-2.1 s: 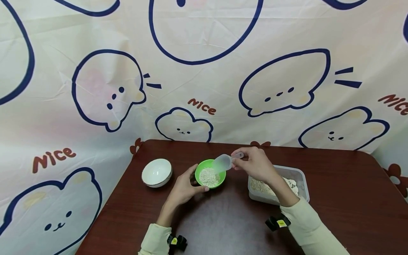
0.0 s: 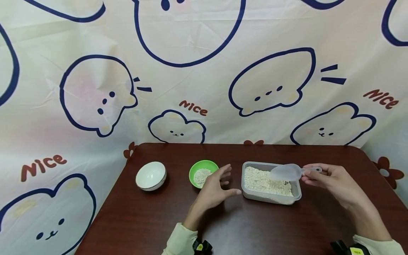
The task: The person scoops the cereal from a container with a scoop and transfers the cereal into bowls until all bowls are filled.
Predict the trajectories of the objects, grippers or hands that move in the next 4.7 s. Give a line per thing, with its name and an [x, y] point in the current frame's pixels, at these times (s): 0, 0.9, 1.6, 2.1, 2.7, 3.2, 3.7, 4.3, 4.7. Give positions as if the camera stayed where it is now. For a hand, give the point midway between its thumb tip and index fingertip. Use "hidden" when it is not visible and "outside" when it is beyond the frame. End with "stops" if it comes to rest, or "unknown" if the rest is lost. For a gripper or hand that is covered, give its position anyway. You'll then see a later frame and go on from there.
translucent plastic scoop: [291, 172] [285, 180] [273, 182] [267, 183] [268, 182] [270, 180] [275, 176] [278, 172] [275, 169]
left hand: [232, 177] [242, 180] [245, 181] [244, 181] [243, 180] [244, 180] [239, 178] [226, 170] [211, 167]
right hand: [299, 171] [290, 176] [276, 178] [269, 179] [269, 178] [272, 177] [280, 174] [285, 171] [284, 167]

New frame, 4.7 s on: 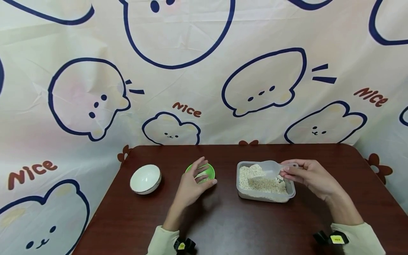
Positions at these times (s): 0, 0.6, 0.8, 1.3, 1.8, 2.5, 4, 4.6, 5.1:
translucent plastic scoop: [270, 169] [249, 163] [240, 163] [224, 164] [214, 167] [209, 165] [243, 159] [262, 164] [278, 168]
left hand: [206, 168] [187, 169] [184, 172] [185, 176] [187, 178] unknown
right hand: [278, 167] [257, 161] [247, 161] [231, 161] [219, 163] [211, 163] [251, 159] [270, 163] [287, 167]

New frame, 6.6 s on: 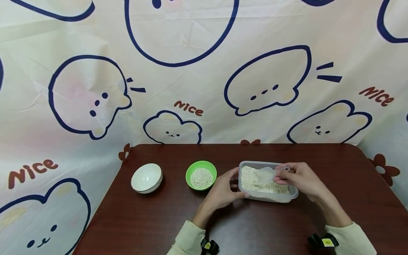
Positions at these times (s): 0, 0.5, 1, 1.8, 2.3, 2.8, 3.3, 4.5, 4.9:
translucent plastic scoop: [268, 175] [263, 176] [264, 175] [271, 171] [270, 169] [268, 167] [249, 165] [214, 165] [211, 166]
left hand: [241, 180] [241, 180] [242, 180] [242, 180] [238, 179] [222, 177] [198, 175] [187, 175] [189, 177]
right hand: [272, 171] [268, 173] [269, 172] [279, 169] [277, 167] [275, 166] [257, 163] [220, 162] [214, 161]

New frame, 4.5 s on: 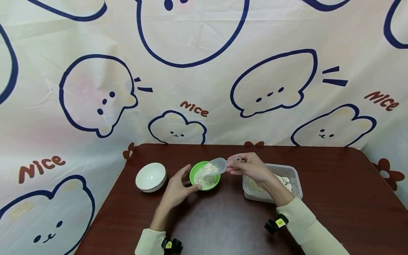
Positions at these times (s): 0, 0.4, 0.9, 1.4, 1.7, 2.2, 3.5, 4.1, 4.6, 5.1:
translucent plastic scoop: [219, 166] [215, 166] [216, 163] [215, 161] [217, 158] [244, 155] [289, 169] [293, 172] [281, 174] [272, 174]
left hand: [191, 175] [193, 177] [193, 177] [193, 177] [193, 177] [189, 172] [224, 175] [242, 178] [246, 179] [247, 179]
right hand: [225, 162] [219, 162] [219, 159] [216, 158] [219, 156] [248, 154] [294, 165] [295, 168] [285, 171] [276, 171]

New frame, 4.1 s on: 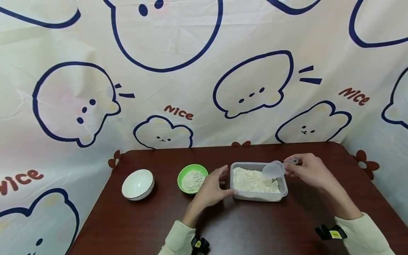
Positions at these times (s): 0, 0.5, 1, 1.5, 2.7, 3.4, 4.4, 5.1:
translucent plastic scoop: [277, 169] [266, 172] [258, 173] [254, 173] [261, 171] [260, 168] [233, 164] [212, 166]
left hand: [229, 178] [233, 179] [233, 179] [234, 179] [234, 179] [218, 175] [180, 175] [181, 179]
right hand: [279, 165] [270, 169] [261, 169] [258, 171] [269, 169] [267, 166] [241, 162] [219, 162]

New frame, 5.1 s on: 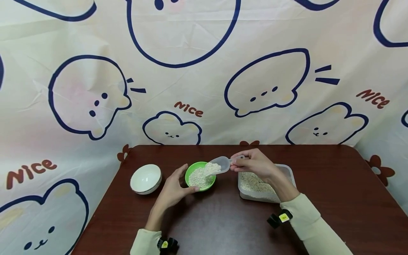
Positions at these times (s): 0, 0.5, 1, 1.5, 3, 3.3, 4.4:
translucent plastic scoop: [221, 164] [213, 165] [211, 163] [210, 158] [258, 159] [269, 164] [287, 174]
left hand: [189, 176] [190, 177] [189, 177] [189, 177] [196, 173] [208, 176] [233, 180]
right hand: [228, 161] [219, 161] [215, 158] [213, 155] [265, 156] [277, 161] [295, 169]

